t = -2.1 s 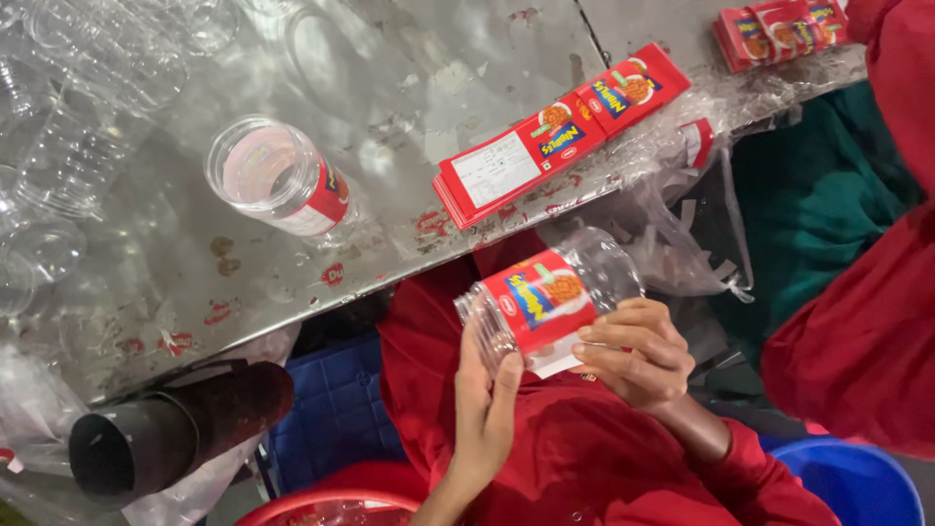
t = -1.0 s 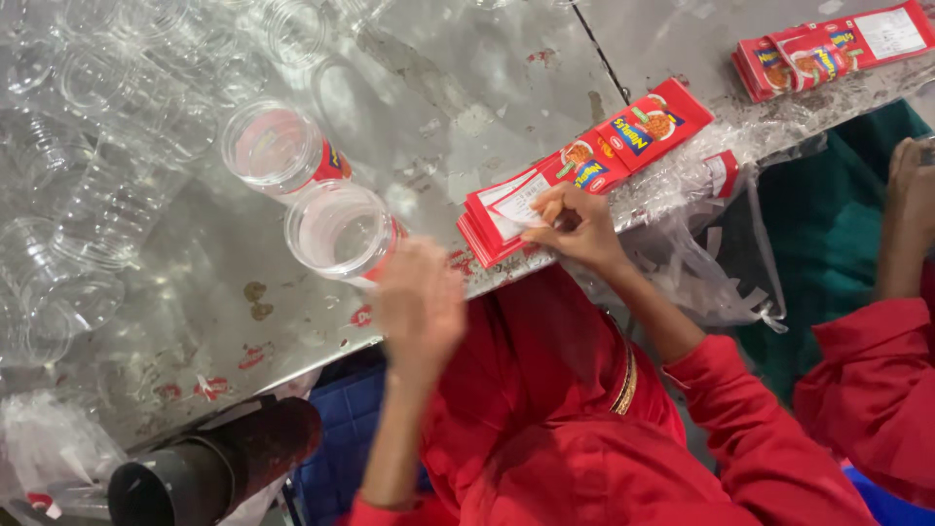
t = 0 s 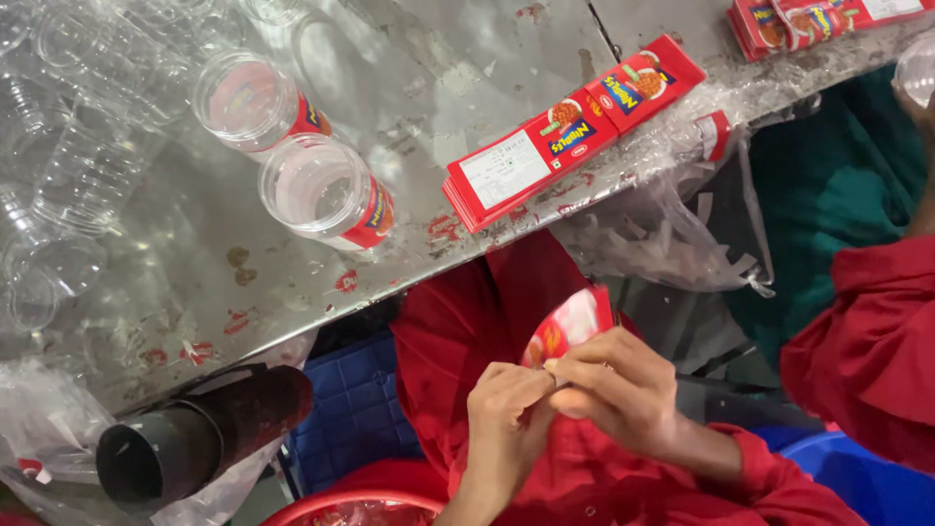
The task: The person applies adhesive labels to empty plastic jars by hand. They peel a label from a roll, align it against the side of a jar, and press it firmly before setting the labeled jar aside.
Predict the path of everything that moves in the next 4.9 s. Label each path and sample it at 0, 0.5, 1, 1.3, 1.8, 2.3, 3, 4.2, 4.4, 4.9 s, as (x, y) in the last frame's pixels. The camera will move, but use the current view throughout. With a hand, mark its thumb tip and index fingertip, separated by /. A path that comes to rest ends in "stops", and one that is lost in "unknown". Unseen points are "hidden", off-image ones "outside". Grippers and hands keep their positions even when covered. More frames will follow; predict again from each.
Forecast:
red adhesive label: (570, 326) (516, 291) (466, 324) (534, 320) (549, 329) (545, 361) (724, 250) (624, 457) (649, 439) (597, 376)
clear plastic jar: hidden hidden hidden hidden hidden hidden hidden (621, 448) (620, 452) (640, 406)
left hand: (563, 392)/(559, 380) (526, 380)/(535, 360) (509, 378)/(413, 329) (563, 394)/(560, 378) (563, 398)/(565, 383) (524, 409)/(544, 392) (394, 46)/(355, 43) (583, 447)/(583, 414) (586, 456)/(584, 431) (573, 441)/(585, 357)
right hand: (556, 392)/(563, 365) (744, 293)/(724, 324) (587, 338)/(586, 324) (582, 375)/(583, 355) (575, 375)/(568, 371) (767, 184)/(713, 181) (802, 296)/(802, 284) (635, 436)/(625, 367) (659, 403)/(643, 335) (574, 402)/(568, 347)

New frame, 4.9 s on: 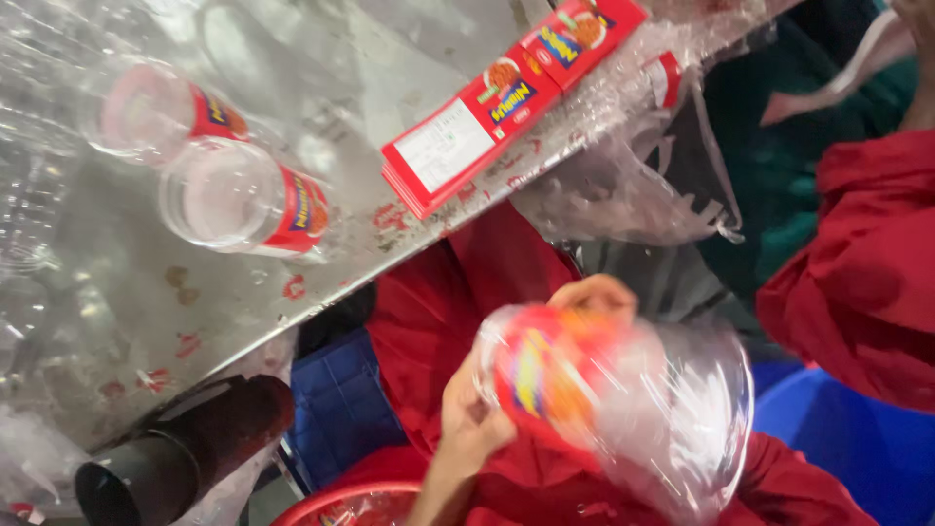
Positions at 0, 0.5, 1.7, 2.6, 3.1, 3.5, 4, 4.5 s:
clear plastic jar with red label: (164, 114) (164, 114) (186, 328) hidden hidden hidden hidden hidden
clear plastic jar with red label: (245, 200) (245, 200) (273, 443) hidden hidden hidden hidden hidden
red adhesive label: (562, 373) (512, 303) hidden hidden hidden hidden hidden hidden
clear plastic jar: (614, 394) (524, 299) (79, 446) hidden hidden hidden hidden hidden
left hand: (545, 442)/(553, 352) (493, 365)/(454, 310) (236, 442)/(197, 437) (427, 206)/(348, 189) (367, 214)/(284, 207) (391, 218)/(289, 205) (399, 220)/(298, 206) (284, 152)/(188, 147)
right hand: (550, 396)/(540, 339) (552, 353)/(560, 351) (213, 419)/(163, 407) outside outside unknown

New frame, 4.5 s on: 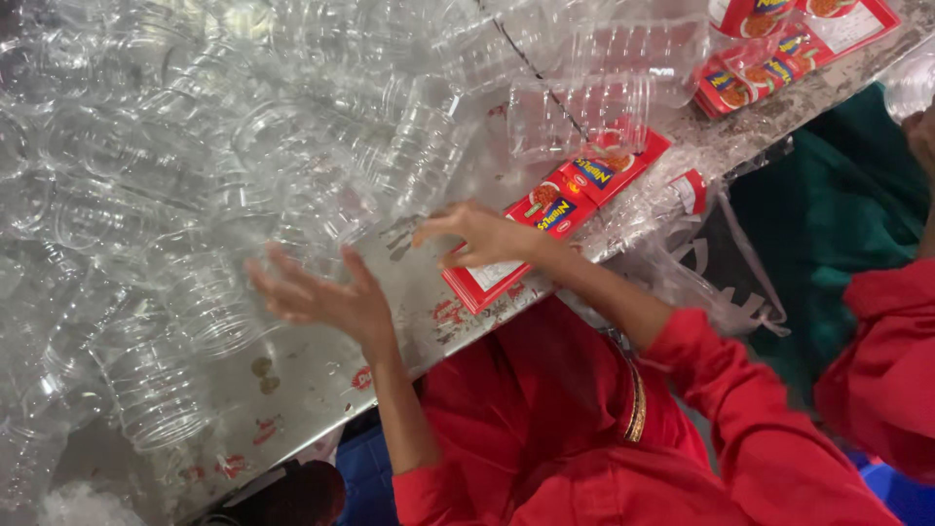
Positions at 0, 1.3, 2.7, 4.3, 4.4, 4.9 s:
red adhesive label: (558, 216) (519, 272) (578, 435) (577, 450) (612, 455) (600, 478)
left hand: (356, 242)/(280, 240) (497, 287)/(485, 257) (547, 508)/(542, 495) (567, 477)/(575, 463) (596, 478)/(600, 469) (573, 488)/(577, 455)
right hand: (443, 270)/(418, 241) (529, 294)/(515, 272) (589, 419)/(582, 396) (714, 273)/(702, 264) (691, 329)/(678, 333) (650, 463)/(645, 433)

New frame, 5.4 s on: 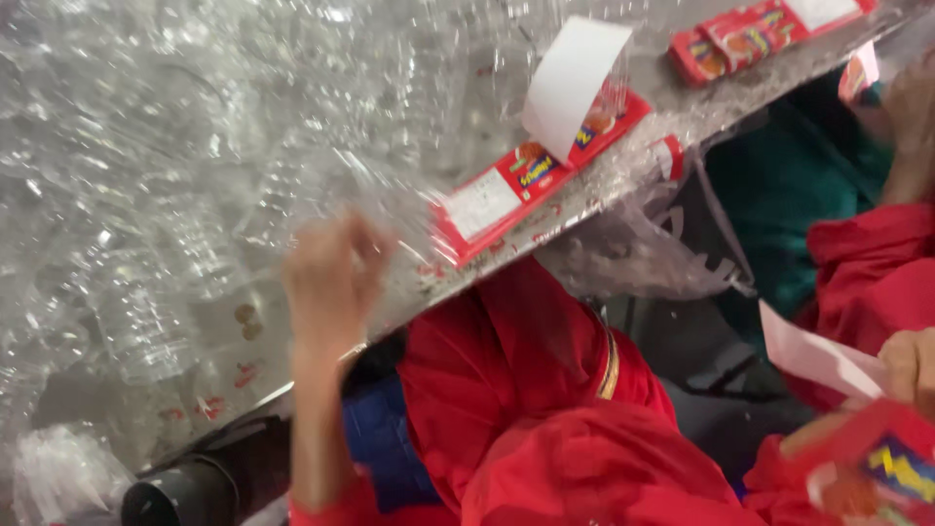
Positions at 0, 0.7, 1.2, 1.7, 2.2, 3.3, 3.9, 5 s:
red adhesive label: (596, 435) (616, 457) (617, 453) (532, 327) (522, 332) (365, 211) stops
clear plastic jar: (368, 207) (598, 439) (613, 444) (538, 320) (517, 327) (329, 196) stops
red adhesive label: hidden hidden hidden hidden hidden (489, 226) (584, 383) (451, 349)
left hand: (390, 251)/(372, 250) (573, 476)/(567, 454) (545, 498)/(562, 440) (546, 398)/(495, 340) (554, 402)/(498, 343) (455, 257)/(452, 238) (568, 397)/(555, 392) (424, 421)/(343, 395)

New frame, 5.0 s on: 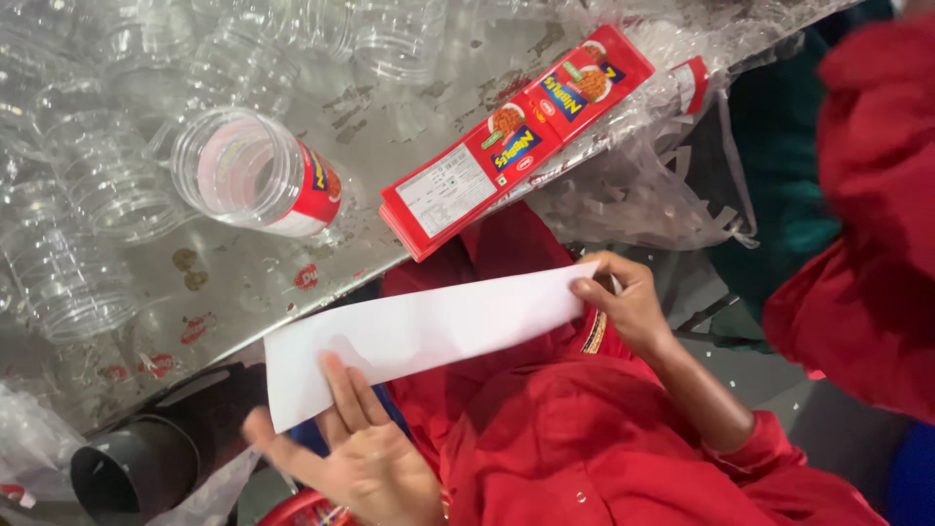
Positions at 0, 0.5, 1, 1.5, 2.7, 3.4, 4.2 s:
red adhesive label: (431, 329) (512, 304) (487, 333) (589, 314) (602, 452) (543, 309) (531, 323)
clear plastic jar: hidden hidden hidden hidden (587, 439) (591, 300) (526, 326)
left hand: (399, 419)/(307, 389) (542, 377)/(539, 366) (499, 396)/(506, 382) (590, 343)/(585, 307) (562, 449)/(549, 420) (531, 373)/(510, 309) (530, 387)/(481, 337)
right hand: (572, 295)/(572, 286) (561, 368)/(554, 349) (785, 170)/(719, 188) (649, 339)/(635, 302) (611, 432)/(603, 365) (632, 329)/(622, 280) (566, 347)/(615, 252)

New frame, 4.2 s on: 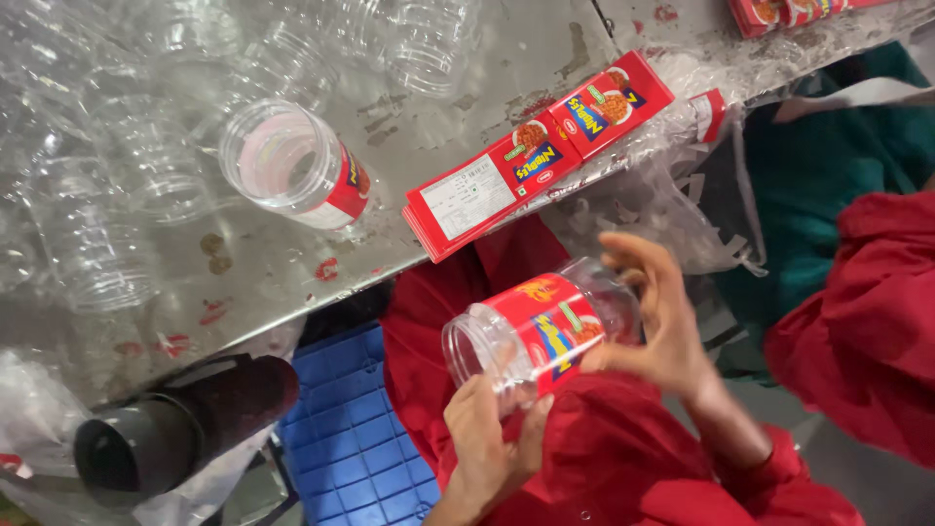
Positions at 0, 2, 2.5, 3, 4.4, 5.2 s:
clear plastic jar: (541, 333) hidden hidden outside hidden hidden
red adhesive label: (538, 150) (538, 150) (558, 153) (522, 206) (577, 314) (432, 349)
left hand: (542, 393)/(496, 340) (489, 235)/(481, 209) (512, 232)/(507, 217) (476, 243)/(462, 214) (574, 396)/(570, 397) (462, 398)/(297, 419)
right hand: (580, 354)/(632, 262) outside (527, 233)/(516, 209) (516, 235)/(524, 244) (567, 378)/(573, 371) (586, 317)/(589, 311)

